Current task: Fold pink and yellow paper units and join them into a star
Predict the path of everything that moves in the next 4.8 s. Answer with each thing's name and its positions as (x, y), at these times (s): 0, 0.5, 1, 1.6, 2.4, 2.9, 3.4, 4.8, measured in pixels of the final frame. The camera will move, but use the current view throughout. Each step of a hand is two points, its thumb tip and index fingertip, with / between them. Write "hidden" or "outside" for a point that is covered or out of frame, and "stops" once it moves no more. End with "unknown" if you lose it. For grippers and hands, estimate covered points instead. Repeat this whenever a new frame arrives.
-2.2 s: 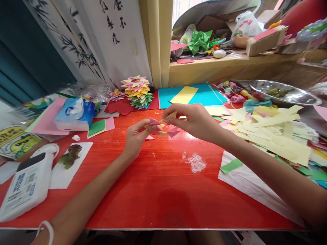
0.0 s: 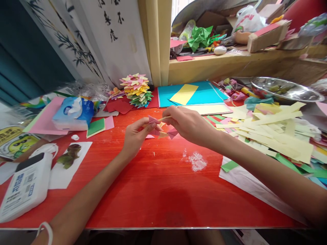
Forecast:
folded yellow paper unit: (165, 118) (163, 123) (162, 124) (162, 124) (166, 119) (166, 119) (165, 119) (174, 119)
right hand: (167, 120)/(167, 122) (170, 122)/(169, 127) (171, 122)/(166, 128) (171, 121)/(166, 128) (167, 118)/(168, 123) (164, 120)/(165, 124) (163, 120)/(165, 126) (170, 113)/(169, 117)

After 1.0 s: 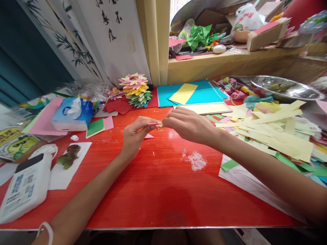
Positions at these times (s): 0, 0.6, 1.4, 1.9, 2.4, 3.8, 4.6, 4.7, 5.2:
pink and yellow paper star ring: (157, 125) (157, 126) (160, 132) (161, 134) (159, 132) (160, 131) (161, 131) (160, 132) (159, 135)
folded yellow paper unit: (161, 124) (161, 124) (165, 119) (165, 119) (164, 119) (173, 118) (172, 123) (172, 124) (170, 127)
right hand: (169, 122)/(165, 128) (170, 121)/(165, 128) (166, 118)/(167, 123) (163, 120)/(164, 124) (162, 120)/(164, 126) (169, 113)/(168, 117) (168, 119)/(167, 123) (168, 120)/(168, 124) (165, 123)/(166, 127)

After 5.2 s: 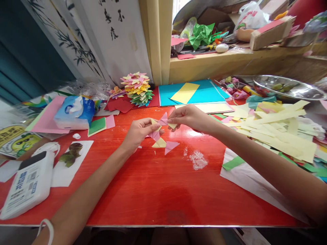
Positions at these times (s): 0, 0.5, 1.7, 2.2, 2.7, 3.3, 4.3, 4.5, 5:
pink and yellow paper star ring: (161, 134) (159, 136) (138, 128) (141, 126) (147, 128) (160, 139) (159, 141) (160, 136) (159, 122)
folded yellow paper unit: (172, 126) (168, 126) (140, 109) (139, 105) (144, 110) (160, 123) (158, 125) (157, 122) (155, 118)
folded pink paper unit: hidden hidden hidden (142, 145) (154, 133) (168, 119) (172, 120) (170, 117) (170, 112)
left hand: (161, 125)/(161, 127) (163, 125)/(163, 126) (135, 111)/(135, 114) (134, 110)/(133, 111) (139, 114)/(137, 115) (156, 127)/(153, 124) (159, 128)/(157, 125) (157, 124)/(155, 122) (155, 121)/(153, 118)
right hand: (167, 121)/(168, 126) (166, 125)/(168, 128) (148, 141)/(136, 125) (145, 147)/(138, 145) (160, 133)/(157, 128) (169, 120)/(171, 120) (170, 119)/(165, 119) (168, 120)/(164, 119) (169, 117)/(164, 112)

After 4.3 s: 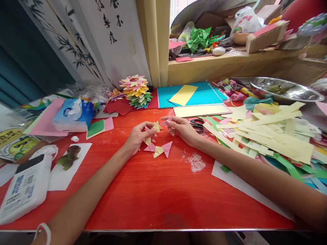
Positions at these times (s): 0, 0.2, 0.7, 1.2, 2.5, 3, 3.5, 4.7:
pink and yellow paper star ring: (157, 143) (158, 138) (156, 125) (156, 125) (155, 126) (159, 126) (161, 133) (164, 138)
folded yellow paper unit: (156, 127) (155, 124) (152, 121) (151, 121) (151, 122) (153, 120) (155, 122) (164, 125)
folded pink paper unit: (169, 122) (167, 119) (166, 115) (168, 117) (165, 125) (165, 118) (167, 120) (171, 126)
left hand: (156, 130)/(155, 127) (154, 126)/(152, 124) (152, 123)/(150, 120) (152, 123)/(150, 121) (153, 123)/(151, 121) (154, 123)/(153, 120) (157, 125)/(158, 122) (159, 128)/(163, 130)
right hand: (168, 122)/(163, 121) (166, 122)/(161, 122) (166, 119)/(161, 114) (165, 120)/(161, 118) (165, 125)/(158, 127) (165, 120)/(161, 121) (162, 121)/(165, 132) (166, 121)/(169, 128)

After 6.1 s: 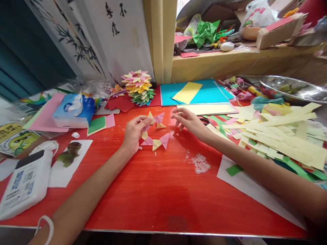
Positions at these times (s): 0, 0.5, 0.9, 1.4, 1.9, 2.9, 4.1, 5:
pink and yellow paper star ring: (154, 133) (153, 134) (152, 134) (149, 133) (148, 133) (159, 134) (164, 127) (164, 127)
folded yellow paper unit: (151, 118) (150, 118) (148, 117) (144, 116) (143, 116) (151, 122) (146, 119) (146, 120)
folded pink paper unit: (159, 118) (157, 117) (156, 117) (151, 115) (150, 113) (159, 121) (155, 118) (155, 119)
folded yellow paper unit: (161, 126) (160, 126) (158, 132) hidden hidden (169, 118) (169, 116) (167, 116)
left hand: (152, 119)/(152, 120) (149, 118)/(149, 121) (148, 118)/(148, 121) (145, 116)/(144, 121) (145, 116)/(143, 122) (158, 124)/(157, 122) (156, 121)/(154, 119) (157, 122)/(155, 120)
right hand: (175, 117)/(171, 114) (164, 129)/(159, 126) (168, 133)/(156, 121) (162, 141)/(151, 124) (157, 144)/(153, 145) (173, 116)/(170, 114) (173, 117)/(168, 120) (172, 117)/(167, 120)

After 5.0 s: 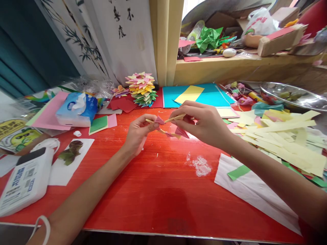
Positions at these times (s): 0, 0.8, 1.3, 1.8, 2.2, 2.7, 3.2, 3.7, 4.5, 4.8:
pink and yellow paper star ring: (168, 129) (165, 128) (170, 130) (172, 133) (172, 135) (168, 121) (166, 121) (164, 121) stops
folded pink paper unit: (159, 120) (159, 121) (162, 120) (164, 125) (163, 126) hidden hidden hidden hidden hidden
folded yellow paper unit: (175, 118) (173, 122) (176, 116) (174, 121) (174, 124) (159, 105) (156, 118) stops
left hand: (160, 123)/(159, 121) (160, 124)/(159, 121) (163, 125)/(164, 123) (166, 130)/(168, 128) (166, 130)/(168, 131) (154, 118)/(159, 118) (159, 122)/(161, 120) stops
right hand: (176, 120)/(171, 122) (176, 123)/(170, 126) (176, 117)/(173, 121) (174, 121)/(170, 126) (172, 124)/(169, 128) (178, 114)/(174, 116) (175, 119)/(166, 116) (176, 120)/(166, 119) (176, 125)/(165, 123) (176, 126)/(165, 123)

